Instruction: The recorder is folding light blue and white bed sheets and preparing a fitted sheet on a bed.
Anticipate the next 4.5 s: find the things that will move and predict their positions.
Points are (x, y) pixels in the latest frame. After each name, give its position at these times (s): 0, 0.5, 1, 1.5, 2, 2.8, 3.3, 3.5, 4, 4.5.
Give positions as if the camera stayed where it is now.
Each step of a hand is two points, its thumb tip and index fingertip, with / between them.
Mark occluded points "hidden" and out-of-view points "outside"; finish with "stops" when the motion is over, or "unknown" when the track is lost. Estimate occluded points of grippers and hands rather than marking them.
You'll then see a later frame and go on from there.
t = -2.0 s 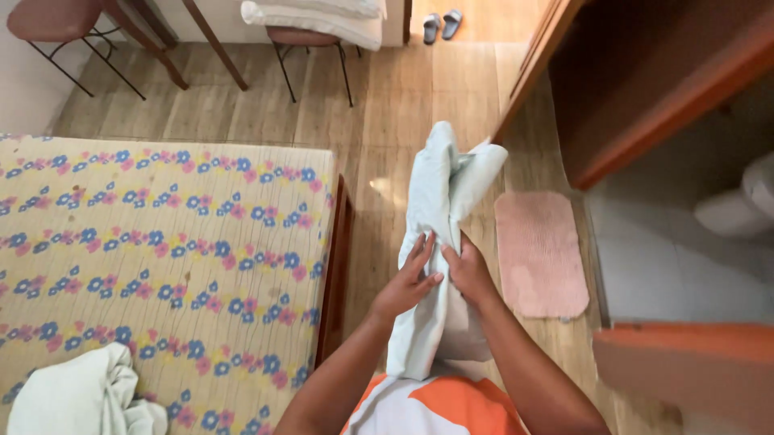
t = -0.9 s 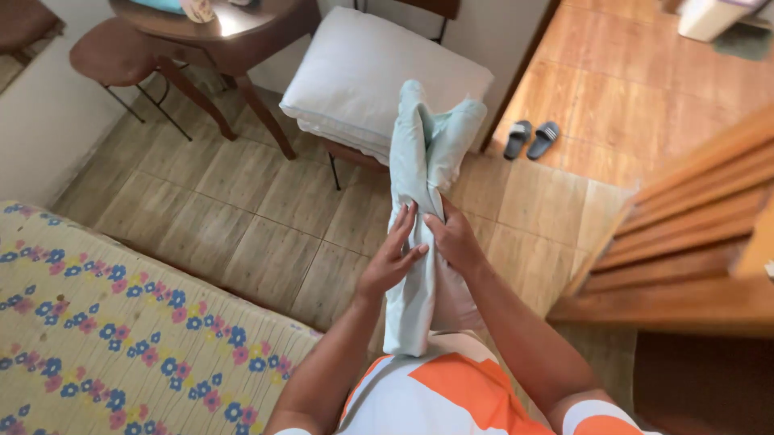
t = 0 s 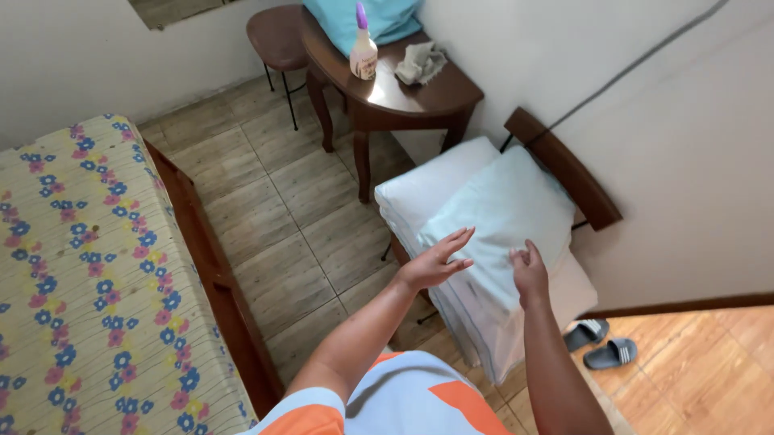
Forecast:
left hand: (472, 262)/(475, 228) (352, 293)/(331, 262) outside outside outside outside outside outside outside outside
right hand: (512, 250)/(526, 240) (395, 242)/(383, 231) outside outside outside outside outside outside outside outside

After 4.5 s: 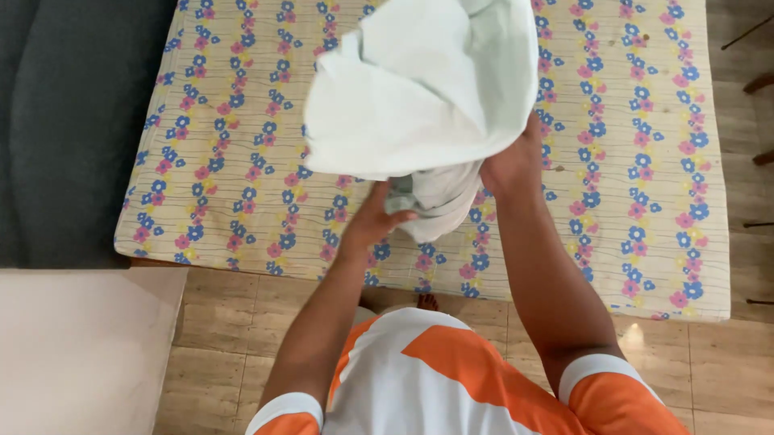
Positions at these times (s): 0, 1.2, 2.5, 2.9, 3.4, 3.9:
pale mint fitted sheet: (426, 109) (319, 187) (453, 173) (480, 153) (440, 173) (435, 157)
left hand: (413, 213)/(393, 160) (198, 87)/(198, 58) (438, 127)/(447, 81) (424, 213)/(434, 191) (403, 162)/(404, 114) (363, 132)/(374, 113)
right hand: (488, 108)/(489, 82) (392, 167)/(390, 173) (440, 162)/(441, 148) (552, 69)/(545, 56) (446, 129)/(441, 117) (485, 71)/(500, 19)

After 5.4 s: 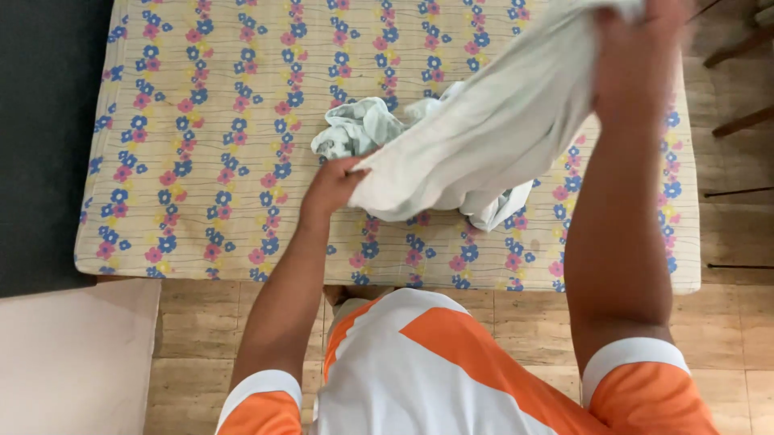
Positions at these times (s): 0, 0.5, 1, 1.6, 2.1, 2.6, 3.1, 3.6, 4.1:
pale mint fitted sheet: (472, 139) (460, 141) (475, 118) (419, 163) (383, 196) (317, 238) (242, 266) (245, 254) (237, 229)
left hand: (369, 174)/(375, 161) (422, 182)/(423, 157) (322, 93)/(322, 42) (206, 205)/(183, 165) (261, 170)/(247, 129) (225, 258)/(165, 216) (22, 366)/outside (123, 273)/(110, 252) (9, 332)/outside
right hand: (607, 11)/outside (537, 107)/(529, 84) (698, 18)/outside (517, 48)/(510, 37) (356, 165)/(344, 141) (198, 222)/(195, 209) (222, 198)/(237, 196) (153, 237)/(173, 232) (275, 119)/(287, 110)

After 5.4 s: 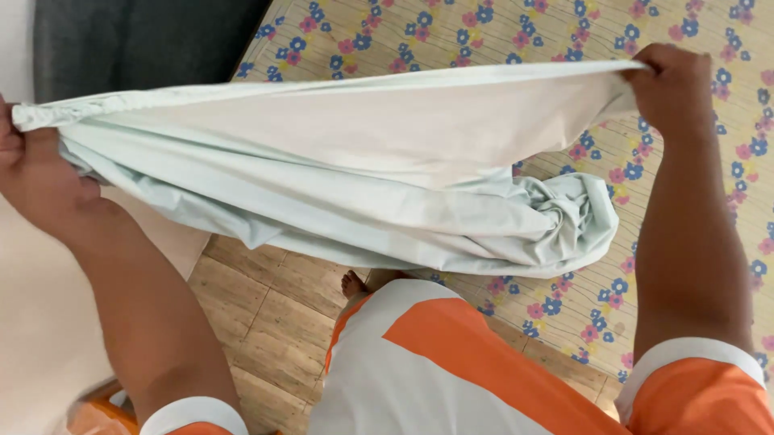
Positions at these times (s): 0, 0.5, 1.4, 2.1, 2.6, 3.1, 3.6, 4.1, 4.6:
pale mint fitted sheet: (387, 169) (425, 154) (439, 193) (356, 206) (240, 156) (240, 154) (263, 168) (250, 155) (245, 130)
left hand: (43, 117)/(19, 96) (105, 90)/(82, 58) (176, 221)/(148, 187) (239, 224)/(224, 183) (177, 183)/(172, 168) (172, 165)/(163, 150) (196, 179)/(194, 173) (189, 161)/(180, 157) (209, 146)/(213, 137)
right hand: (632, 69)/(634, 66) (721, 62)/(716, 55) (611, 35)/(622, 7) (267, 139)/(263, 137) (162, 99)/(163, 101) (207, 124)/(210, 121) (195, 127)/(201, 120) (182, 116)/(197, 114) (162, 78)/(178, 76)

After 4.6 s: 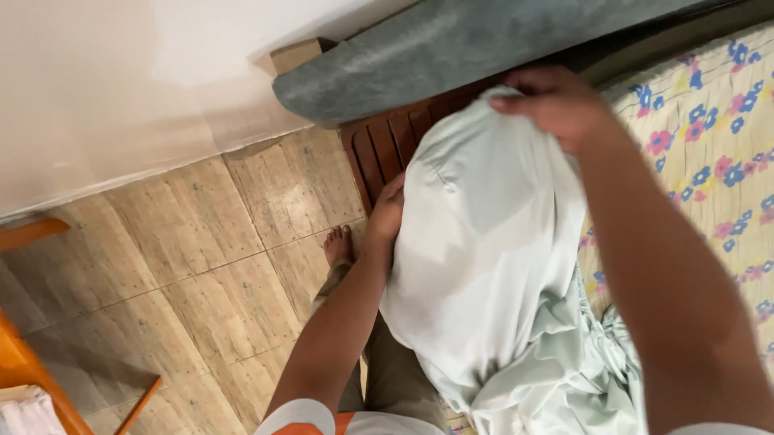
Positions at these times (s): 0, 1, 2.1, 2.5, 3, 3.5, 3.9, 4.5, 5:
pale mint fitted sheet: (502, 266) (489, 283) (565, 349) (596, 379) (611, 413) outside outside outside outside
left hand: (412, 183)/(422, 170) (377, 249)/(367, 223) (458, 399)/(472, 369) (475, 395)/(501, 382) outside outside outside outside outside
right hand: (489, 106)/(491, 98) (505, 141)/(512, 125) outside outside outside/(544, 434) outside outside outside outside

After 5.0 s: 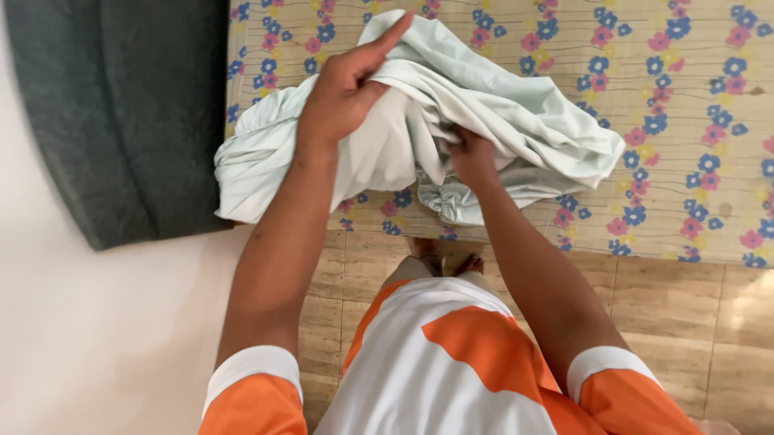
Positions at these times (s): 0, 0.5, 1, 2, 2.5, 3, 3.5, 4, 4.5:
pale mint fitted sheet: (417, 127) (425, 142) (462, 163) (310, 187) (295, 185) (284, 183) (286, 209) (226, 156) (232, 136)
left hand: (384, 88)/(398, 22) (497, 213)/(506, 162) (561, 218)/(566, 206) (291, 293)/(274, 276) (281, 311)/(269, 309) (242, 292)/(228, 285) (243, 355)/(231, 351) (167, 276)/(146, 265) (207, 236)/(198, 230)
right hand: (454, 138)/(455, 128) (631, 66)/(619, 60) (681, 145)/(686, 108) (293, 239)/(295, 241) (232, 158)/(224, 145) (224, 178)/(225, 176) (191, 262)/(189, 262) unknown

